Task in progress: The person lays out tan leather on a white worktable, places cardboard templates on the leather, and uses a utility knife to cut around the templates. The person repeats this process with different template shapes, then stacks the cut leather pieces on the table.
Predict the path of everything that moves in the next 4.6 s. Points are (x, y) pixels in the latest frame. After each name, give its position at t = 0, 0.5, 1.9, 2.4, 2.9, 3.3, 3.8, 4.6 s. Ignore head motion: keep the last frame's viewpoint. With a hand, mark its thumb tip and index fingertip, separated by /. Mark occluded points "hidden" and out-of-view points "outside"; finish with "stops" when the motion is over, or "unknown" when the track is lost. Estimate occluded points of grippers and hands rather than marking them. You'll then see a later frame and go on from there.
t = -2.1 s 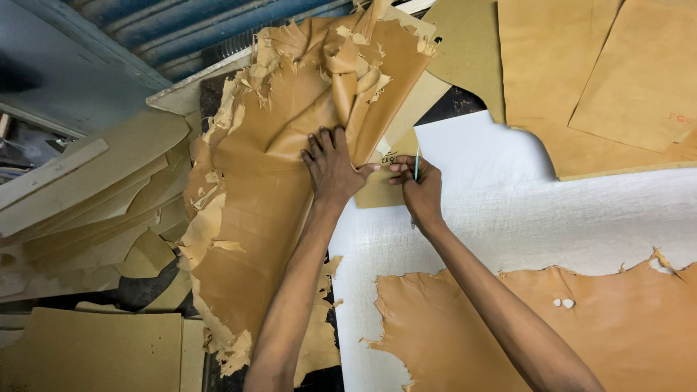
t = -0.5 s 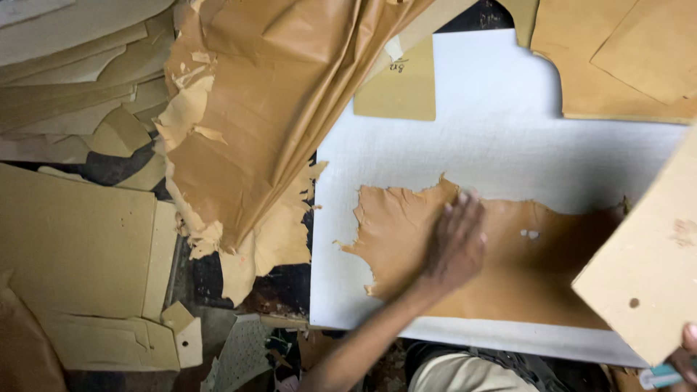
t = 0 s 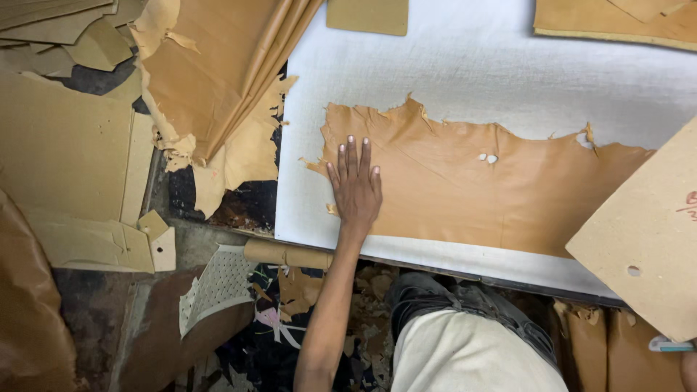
teal utility knife: (671, 345) (623, 312) (490, 264) (492, 261) (474, 290) (479, 292) (498, 261) (492, 238)
beige curved cardboard template: (648, 240) (564, 193) (407, 202) (407, 200) (399, 197) (414, 199) stops
long ragged tan leather sheet: (501, 187) (512, 197) stops
left hand: (377, 169)/(364, 140) (344, 224)/(335, 197) (333, 186)/(327, 159) (358, 199)/(328, 158) (367, 200)/(336, 159) (369, 201)/(339, 158) (368, 199)/(338, 157) (365, 244)/(364, 226)
right hand: (672, 307)/outside (577, 273)/(574, 253) (460, 254)/(478, 237) (460, 252)/(478, 233) (434, 273)/(438, 265) (454, 265)/(461, 255) (469, 252)/(484, 237) (464, 247)/(480, 219)

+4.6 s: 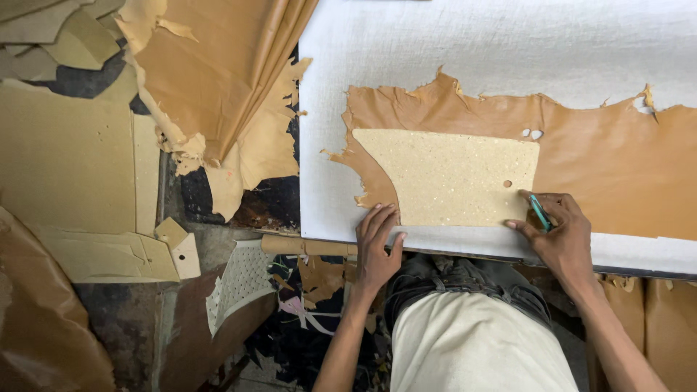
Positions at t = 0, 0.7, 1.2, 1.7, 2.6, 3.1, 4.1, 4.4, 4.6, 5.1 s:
teal utility knife: (539, 212) (524, 207) (535, 211) (546, 216) (466, 70) (407, 62) (397, 122) (388, 116) (394, 117) (588, 132)
beige curved cardboard template: (457, 179) (457, 183) (576, 204) (517, 195) (459, 173) (456, 177) stops
long ragged tan leather sheet: (550, 169) (550, 169) (550, 169) (550, 169) (600, 175) (592, 160) (609, 159) stops
left hand: (399, 230)/(397, 212) (406, 235)/(404, 217) (535, 289)/(550, 277) (486, 270)/(492, 254) (443, 199)/(389, 140) (441, 197)/(390, 138) (446, 197)/(400, 134) (448, 192)/(395, 139) (446, 192)/(392, 139) (445, 193)/(389, 136)
right hand: (508, 224)/(523, 193) (508, 230)/(523, 188) (547, 240)/(552, 235) (530, 241)/(543, 211) (449, 90)/(466, 80) (395, 116)/(362, 116) (408, 122)/(393, 111) (394, 124)/(378, 110) (403, 137)/(395, 121) (601, 157)/(585, 130)

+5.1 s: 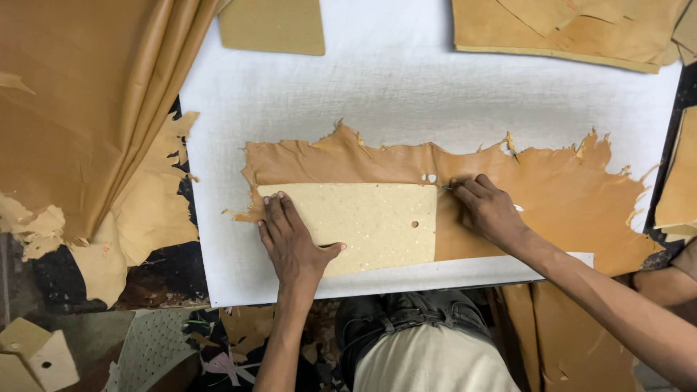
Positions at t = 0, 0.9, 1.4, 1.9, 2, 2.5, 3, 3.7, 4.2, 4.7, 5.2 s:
teal utility knife: (453, 188) (443, 309) (449, 303) (231, 221) (230, 220) (253, 238) (282, 297) (423, 299) (437, 237) (438, 211) (382, 179)
beige curved cardboard template: (359, 225) (359, 225) (359, 225) (359, 225) (359, 225) (359, 225) (359, 225) (359, 225) (340, 265) outside (282, 22)
curved tan leather panel: hidden hidden hidden hidden hidden hidden hidden hidden (349, 241) outside outside
narrow ragged leather offcut: hidden hidden hidden hidden hidden hidden hidden hidden (307, 196) (307, 196) (278, 176)
left hand: (342, 249)/(281, 198) (430, 266)/(437, 208) (248, 231)/(281, 213) (252, 207)/(259, 207) (253, 204)/(269, 207) (270, 208)/(272, 207) (263, 198)/(269, 199) (301, 262)/(293, 206) (307, 272)/(325, 242) (291, 39)/(316, 9) (366, 163)/(359, 159)
right hand: (464, 209)/(451, 188) (443, 307)/(445, 292) (457, 312)/(453, 298) (250, 242)/(236, 218) (243, 238)/(231, 216) (265, 259)/(253, 229) (282, 311)/(283, 294) (418, 309)/(422, 295) (439, 250)/(432, 239) (440, 222)/(435, 207) (382, 202)/(383, 182)

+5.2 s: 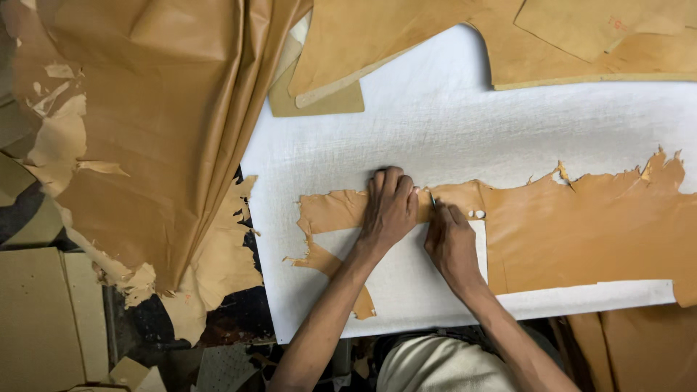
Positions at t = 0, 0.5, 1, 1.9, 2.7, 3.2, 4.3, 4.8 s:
teal utility knife: (435, 204) (374, 219) (400, 266) outside (656, 198) (665, 251) (693, 270) (640, 246)
long ragged tan leather sheet: (566, 231) (566, 231) (566, 231) (644, 251) (546, 245) (507, 236) (521, 244) (507, 232)
narrow ragged leather offcut: (338, 212) (321, 219) (334, 218) hidden hidden hidden hidden hidden
left hand: (417, 191)/(410, 188) (335, 197)/(317, 200) (326, 205)/(321, 216) (484, 255)/(470, 252) (393, 249)/(392, 227) (397, 263)/(378, 250) (620, 262)/(617, 221) (408, 266)/(390, 238)
right hand: (437, 226)/(436, 207) (382, 230)/(377, 215) (412, 274)/(406, 263) (655, 191)/outside (635, 202)/(648, 184) (644, 251)/(657, 259) (666, 276)/(693, 277) (620, 257)/(634, 263)

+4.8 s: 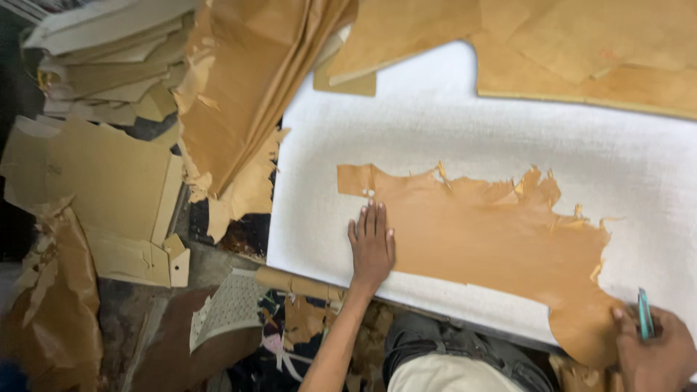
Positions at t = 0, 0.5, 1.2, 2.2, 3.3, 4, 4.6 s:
teal utility knife: (645, 315) (625, 313) (596, 309) (619, 267) (600, 346) (612, 375) (619, 355)
long ragged tan leather sheet: (485, 240) (503, 242) (496, 242) (469, 243) stops
yellow notched cardboard template: (345, 82) (345, 82) (360, 143) (501, 268) (502, 265) (505, 268) (509, 271)
left hand: (389, 232)/(381, 205) (341, 119)/(345, 111) (348, 199)/(343, 186) (405, 267)/(432, 255) (426, 287)/(426, 274) (448, 292)/(444, 268) (452, 297)/(448, 273)
right hand: (620, 319)/(637, 332) (554, 280)/(568, 289) (556, 305)/(570, 308) (596, 264)/(601, 246) (564, 322)/(578, 316) (562, 341)/(571, 333) (588, 335)/(597, 325)

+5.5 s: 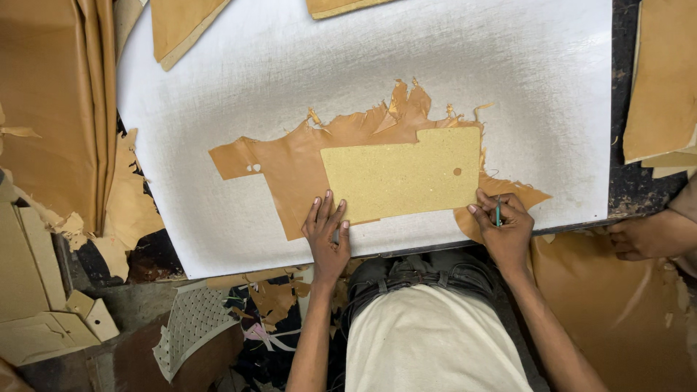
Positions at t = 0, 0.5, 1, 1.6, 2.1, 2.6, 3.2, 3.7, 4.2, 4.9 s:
teal utility knife: (498, 212) (495, 218) (502, 194) (490, 156) (493, 136) (516, 166) (486, 127) (531, 198) (327, 197) (315, 211)
left hand: (346, 222)/(345, 204) (344, 224)/(343, 206) (364, 209)/(364, 192) (469, 191)/(475, 134) (462, 188)/(482, 130) (470, 192)/(476, 127) (464, 189)/(477, 123) (428, 186)/(417, 134) (370, 179)/(358, 158) (364, 178)/(352, 161)
right hand: (472, 207)/(477, 195) (468, 208)/(474, 198) (490, 202)/(501, 181) (486, 158)/(493, 140) (490, 152)/(488, 144) (518, 179)/(518, 164) (485, 145)/(485, 134) (538, 208)/(539, 205) (329, 203)/(328, 188) (311, 211)/(313, 204)

